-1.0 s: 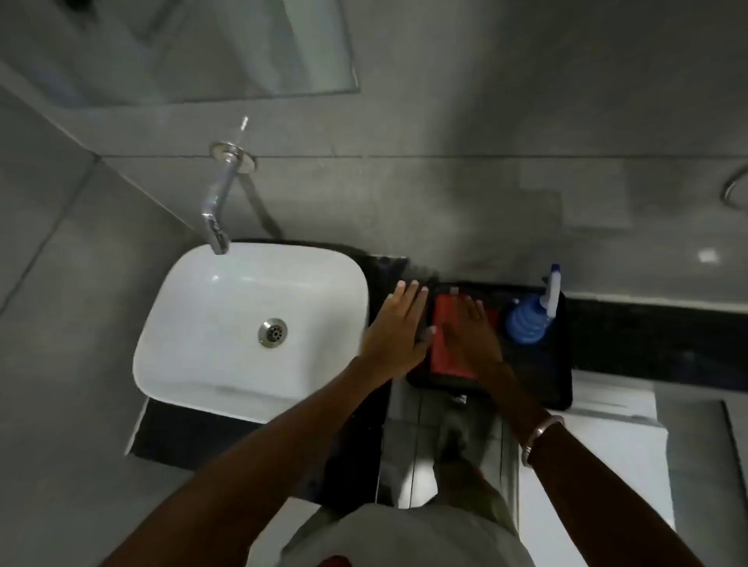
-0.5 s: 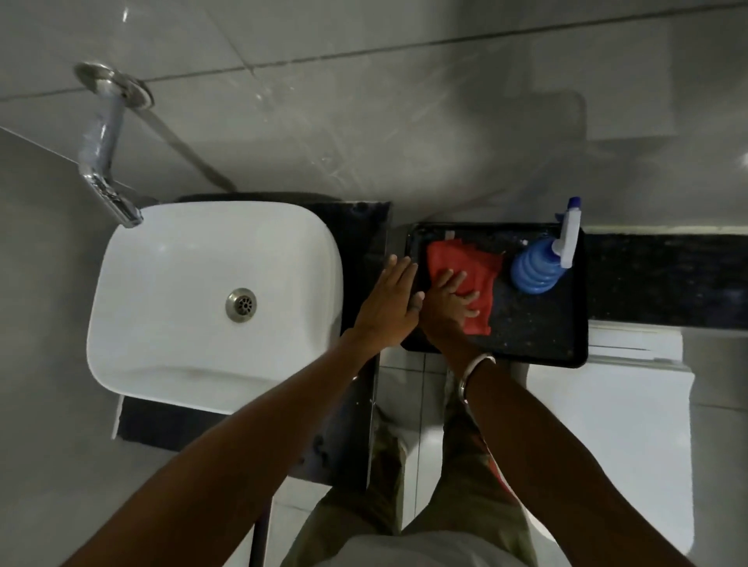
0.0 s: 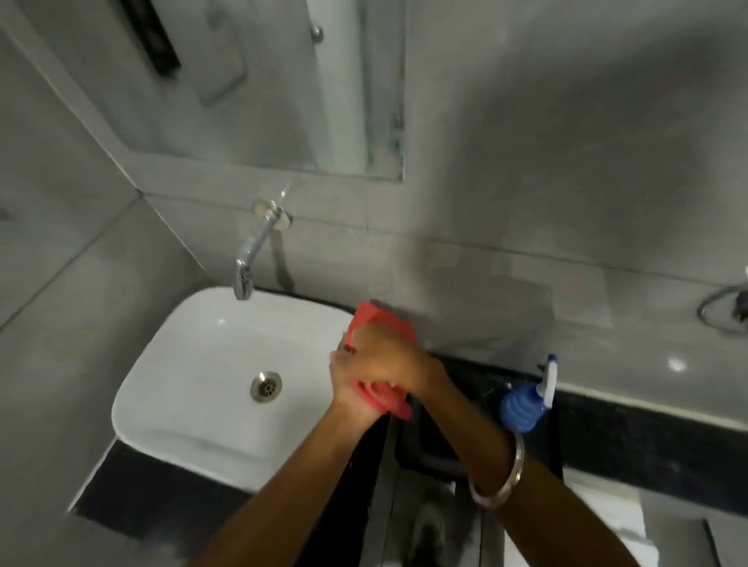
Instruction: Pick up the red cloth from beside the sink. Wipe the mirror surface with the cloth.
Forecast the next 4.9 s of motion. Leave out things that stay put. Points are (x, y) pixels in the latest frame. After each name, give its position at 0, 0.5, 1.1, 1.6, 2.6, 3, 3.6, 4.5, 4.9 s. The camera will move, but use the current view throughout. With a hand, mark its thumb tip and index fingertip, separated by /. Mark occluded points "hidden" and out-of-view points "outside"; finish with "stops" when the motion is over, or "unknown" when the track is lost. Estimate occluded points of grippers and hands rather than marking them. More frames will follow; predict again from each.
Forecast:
red cloth: (381, 325) (138, 66) hidden hidden hidden hidden (370, 150) hidden hidden

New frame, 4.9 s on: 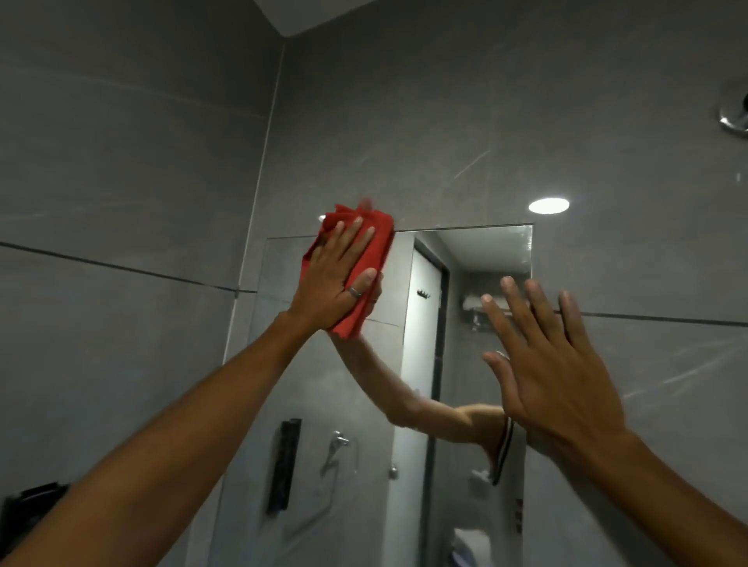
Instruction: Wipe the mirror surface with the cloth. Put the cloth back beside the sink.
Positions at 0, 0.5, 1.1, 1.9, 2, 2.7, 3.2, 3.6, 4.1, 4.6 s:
red cloth: (349, 269) (279, 285) (267, 417) (285, 282) (299, 291) outside outside outside (476, 274) (497, 546)
left hand: (373, 268)/(366, 228) (299, 271)/(281, 246) (279, 403)/(251, 381) (300, 259)/(279, 237) (321, 283)/(307, 254) outside/(282, 534) (268, 565)/(233, 539) outside (511, 301)/(516, 247) outside
right hand: (487, 349)/(501, 298) (489, 357)/(500, 302) (499, 440)/(522, 376) (501, 441)/(525, 379) (503, 440)/(527, 378) (498, 459)/(532, 400) (490, 459)/(528, 401) (536, 502)/(554, 431) (592, 469)/(599, 399) (625, 544)/(623, 474)

